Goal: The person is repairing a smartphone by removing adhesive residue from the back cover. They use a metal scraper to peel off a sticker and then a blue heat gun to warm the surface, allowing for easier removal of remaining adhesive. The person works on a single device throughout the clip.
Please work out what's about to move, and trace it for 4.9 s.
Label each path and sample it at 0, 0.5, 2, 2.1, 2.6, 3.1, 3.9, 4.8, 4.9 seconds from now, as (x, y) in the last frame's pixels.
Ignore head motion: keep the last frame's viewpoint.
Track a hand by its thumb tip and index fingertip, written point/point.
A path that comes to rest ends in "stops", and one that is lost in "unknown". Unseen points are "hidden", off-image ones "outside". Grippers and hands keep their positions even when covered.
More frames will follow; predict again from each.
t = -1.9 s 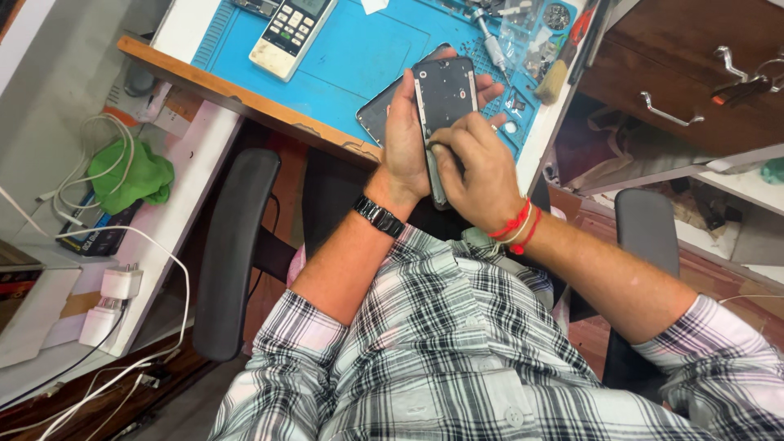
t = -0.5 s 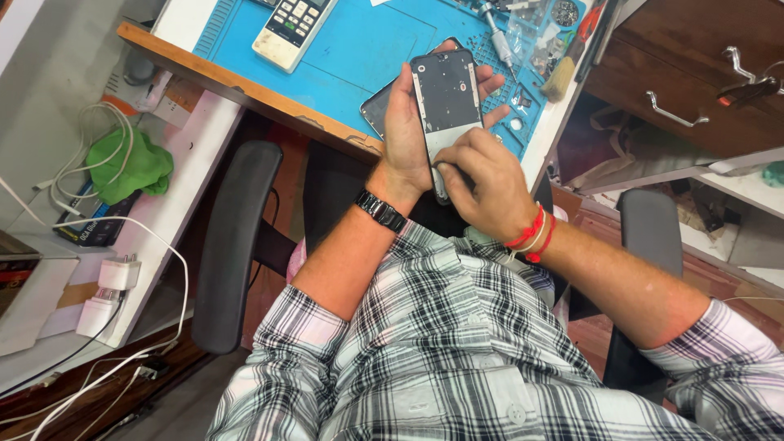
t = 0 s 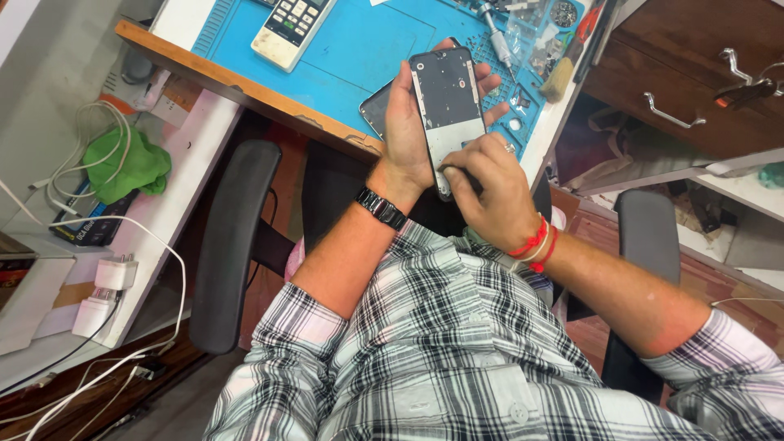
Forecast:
small metal scraper: (442, 168) (440, 191) (440, 173) (439, 173) (436, 185) (438, 173) stops
right hand: (451, 175)/(448, 165) (450, 190)/(445, 182) (449, 178)/(446, 166) (447, 180)/(444, 168) (445, 186)/(441, 177) (446, 179)/(443, 168) stops

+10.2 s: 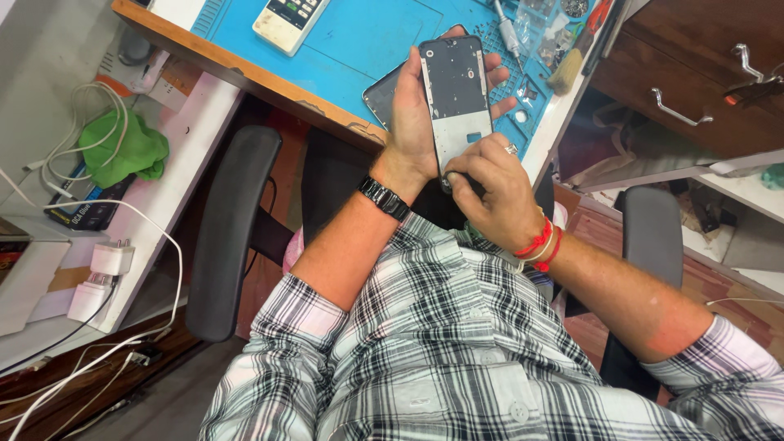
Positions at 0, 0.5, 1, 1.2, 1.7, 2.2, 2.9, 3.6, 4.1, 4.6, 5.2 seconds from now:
small metal scraper: (446, 174) (448, 164) (447, 166) (445, 166) (443, 158) (443, 156) (446, 160) (448, 153) (442, 170) (448, 153) (453, 167)
right hand: (453, 179)/(450, 171) (453, 170)/(452, 159) (454, 171)/(451, 162) (452, 172)/(451, 163) (450, 165)/(449, 154) (450, 162)/(449, 153) (455, 167)/(452, 158) (453, 160)/(453, 150) (451, 176)/(446, 163) (455, 170)/(454, 158) (461, 180)/(458, 170)

